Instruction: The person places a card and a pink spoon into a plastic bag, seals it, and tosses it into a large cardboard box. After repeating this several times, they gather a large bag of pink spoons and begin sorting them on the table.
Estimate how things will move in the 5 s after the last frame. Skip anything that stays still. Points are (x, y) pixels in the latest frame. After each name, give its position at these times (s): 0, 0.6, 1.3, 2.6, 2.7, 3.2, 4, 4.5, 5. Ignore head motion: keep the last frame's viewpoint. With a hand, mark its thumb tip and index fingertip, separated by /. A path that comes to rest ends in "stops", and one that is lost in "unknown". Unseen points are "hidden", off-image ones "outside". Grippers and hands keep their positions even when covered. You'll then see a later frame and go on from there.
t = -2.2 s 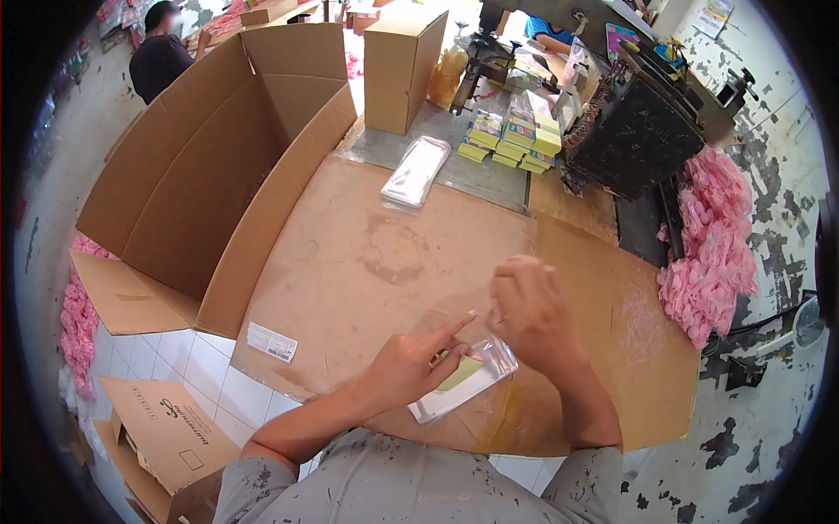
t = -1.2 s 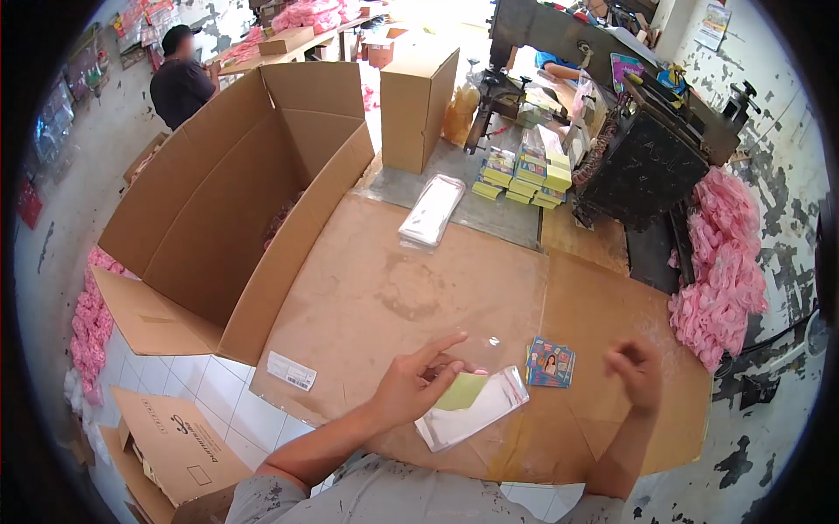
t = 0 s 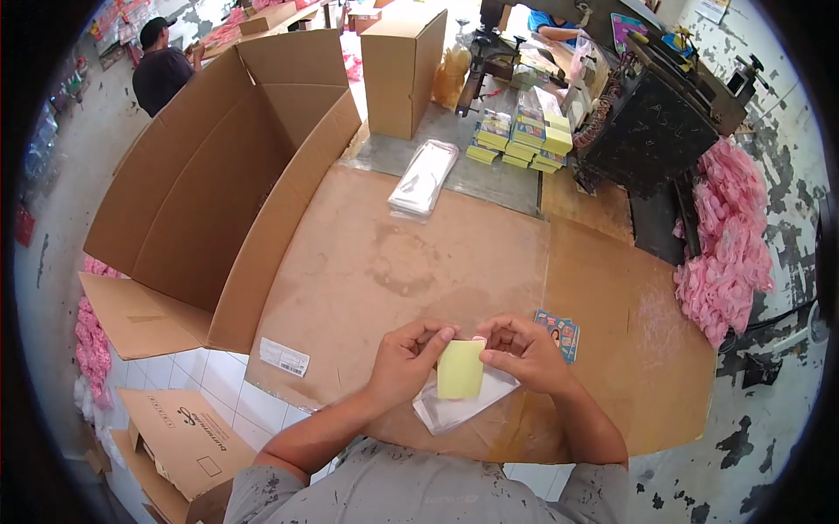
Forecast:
yellow-backed card in clear plastic sleeve: (460, 368) (472, 363) (473, 362) (164, 220) (147, 218) hidden hidden hidden hidden
large clear bag of pink spoons: (729, 173) (729, 173) (729, 173) (729, 173) (729, 173) (729, 173) (728, 169) (767, 168) (655, 257)
left hand: (449, 333)/(457, 331) (454, 339)/(461, 330) (447, 343)/(456, 335) (229, 312)/(244, 277) (307, 331)/(315, 302) (381, 387)/(389, 360) (395, 379)/(392, 345) (394, 377)/(390, 345) (389, 379)/(383, 348)
right hand: (483, 356)/(477, 341) (491, 340)/(487, 333) (503, 340)/(490, 335) (520, 394)/(523, 381) (536, 409)/(543, 397) (571, 430)/(577, 424) (745, 187)/(753, 171) (804, 189)/(805, 187) (767, 272)/(772, 270)

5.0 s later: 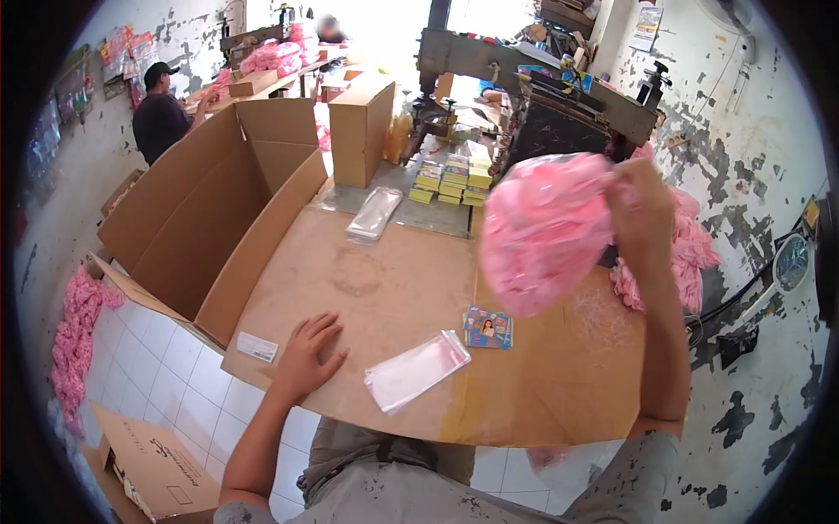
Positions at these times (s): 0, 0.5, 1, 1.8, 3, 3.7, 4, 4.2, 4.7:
large clear bag of pink spoons: (547, 229) (362, 272) (362, 275) (340, 270) (351, 274) stops
left hand: (343, 354)/(338, 328) (313, 343)/(275, 290) (304, 286)/(313, 256) (406, 313)/(403, 295) (402, 325)/(403, 312) (410, 328)/(409, 312) (408, 330)/(411, 312) (406, 326)/(410, 308) (401, 326)/(408, 310)
right hand: (608, 180)/(617, 179) (314, 294)/(307, 278) (444, 283)/(444, 252) (423, 312)/(422, 295) (424, 317)/(428, 305) (419, 330)/(423, 319) (429, 327)/(428, 317) stops

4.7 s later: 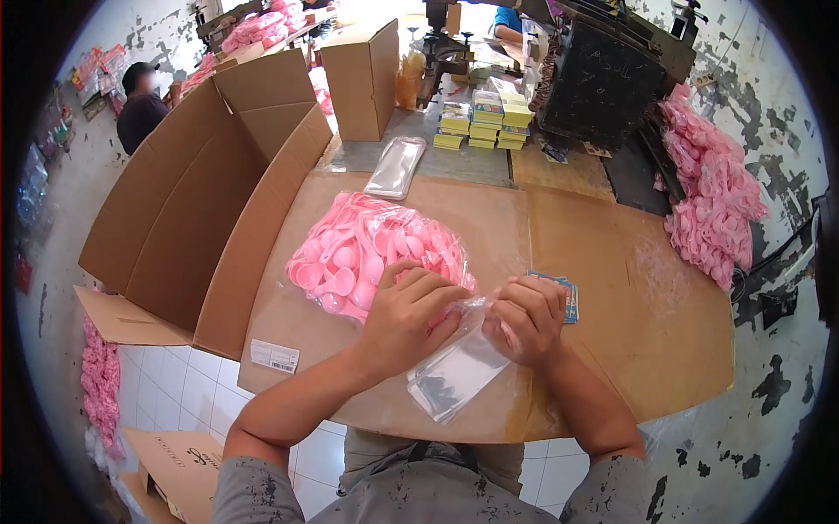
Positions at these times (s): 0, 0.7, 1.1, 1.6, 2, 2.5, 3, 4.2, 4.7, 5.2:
large clear bag of pink spoons: (374, 254) (377, 254) (376, 255) (378, 258) (374, 258) (374, 258) (376, 256) (402, 261) (399, 260) (394, 265)
left hand: (454, 316)/(463, 296) (452, 312)/(461, 302) (452, 310)/(460, 300) (464, 314)/(471, 295) (464, 316)/(469, 292) (460, 316)/(471, 298) (453, 307)/(458, 292) (476, 333)/(471, 325) (442, 315)/(436, 304) (480, 299)/(501, 276)
right hand: (487, 310)/(493, 305) (487, 312)/(488, 296) (485, 310)/(483, 295) (484, 310)/(486, 289) (493, 290)/(495, 276) (499, 287)/(498, 279) (494, 293)/(479, 274) (520, 263)/(516, 240) (531, 240)/(521, 237) (524, 285)/(518, 271)

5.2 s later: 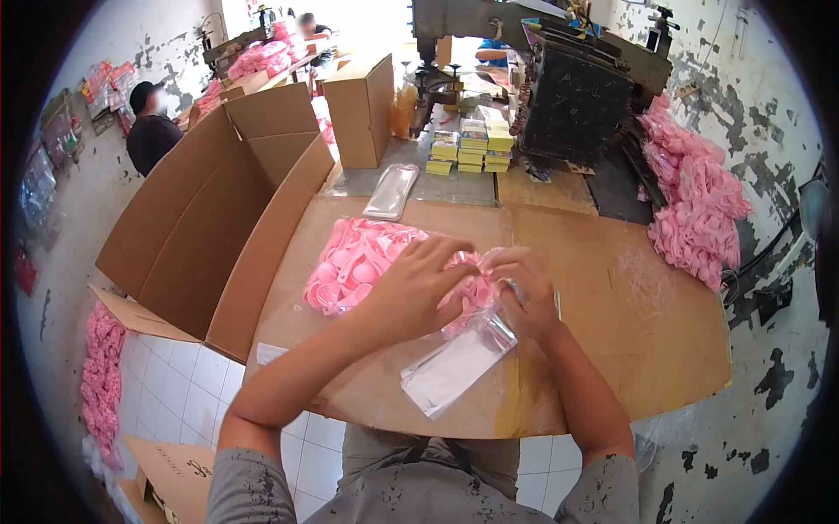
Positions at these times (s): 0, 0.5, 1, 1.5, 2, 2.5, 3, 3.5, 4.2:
large clear bag of pink spoons: (387, 269) (408, 286) (404, 282) (394, 270) (382, 268) (361, 268) (361, 294) (361, 295) (372, 296)
pink plastic spoon: hidden hidden hidden hidden hidden hidden hidden (438, 241) (503, 221)
left hand: (460, 296)/(476, 275) (425, 249)/(421, 234) (380, 228)/(385, 219) (310, 251)/(301, 256) (261, 213)/(273, 221) (218, 165)/(233, 169) (253, 316)/(228, 282) (286, 329)/(279, 297) (289, 324)/(283, 295)
right hand: (501, 285)/(494, 272) (499, 305)/(505, 294) (494, 285)/(498, 256) (516, 276)/(505, 265) (492, 284)/(489, 255) (487, 292)/(484, 263) (484, 273)/(476, 245) (469, 245)/(457, 237) (516, 229)/(517, 218)

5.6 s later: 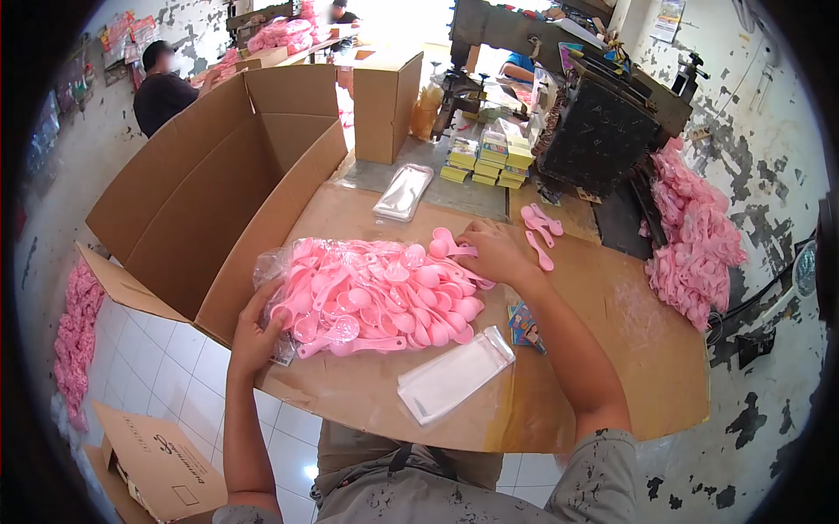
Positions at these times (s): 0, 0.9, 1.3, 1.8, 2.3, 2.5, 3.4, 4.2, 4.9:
pink plastic spoon: (455, 248) (486, 265) (538, 222) (538, 222) hidden hidden hidden hidden hidden
pink plastic spoon: (450, 261) (450, 261) (450, 261) (472, 252) (518, 224) (521, 230) hidden hidden hidden
pink plastic spoon: hidden hidden hidden (468, 274) (468, 274) (477, 263) (518, 234) hidden hidden
pink plastic spoon: hidden hidden hidden hidden hidden hidden (454, 260) (509, 229) (490, 235)
right hand: (460, 261)/(459, 245) (492, 276)/(498, 274) (478, 258)/(479, 252) (467, 268)/(468, 270) (512, 249)/(516, 225) (484, 282)/(479, 265) (507, 237)/(509, 222) (516, 238)/(521, 219) (491, 275)/(484, 260)

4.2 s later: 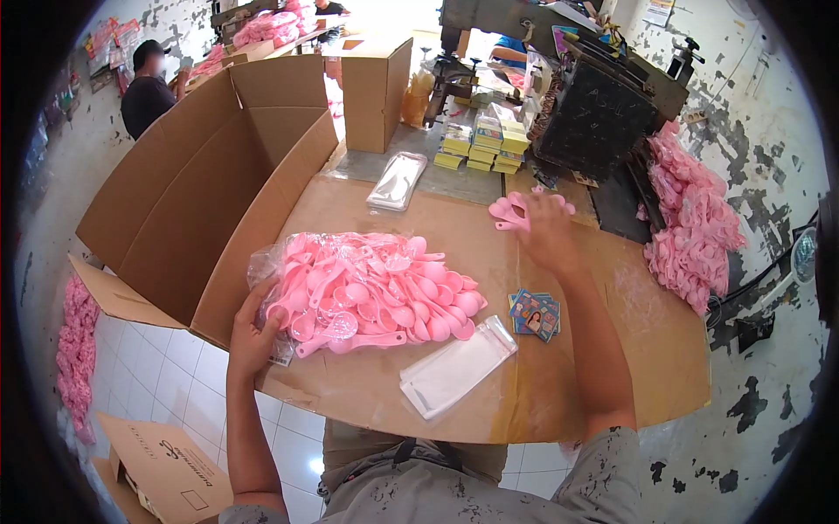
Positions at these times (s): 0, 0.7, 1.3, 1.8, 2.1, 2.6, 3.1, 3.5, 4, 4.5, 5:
pink plastic spoon: (507, 216) (489, 223) stops
pink plastic spoon: hidden (474, 257) (536, 220) (541, 197) (542, 204) hidden hidden hidden hidden hidden hidden
pink plastic spoon: hidden hidden hidden hidden (501, 264) (549, 215) (548, 264) (548, 264) (548, 264) (548, 264) hidden
small bunch of pink plastic spoons: hidden hidden (432, 250) (432, 250) (432, 250) (432, 250) (431, 250) (461, 246) (503, 234) (532, 211) (532, 211)
pink plastic spoon: hidden hidden hidden hidden hidden hidden hidden hidden (457, 248) (460, 241) (519, 229)
right hand: (514, 225)/(520, 206) (491, 264)/(483, 249) (540, 230)/(534, 227) (558, 208)/(559, 195) (488, 276)/(487, 263) (534, 221)/(533, 208) (449, 255)/(433, 243) (489, 242)/(479, 232) (530, 230)/(518, 213) (466, 245)/(472, 229) (496, 280)/(486, 258)

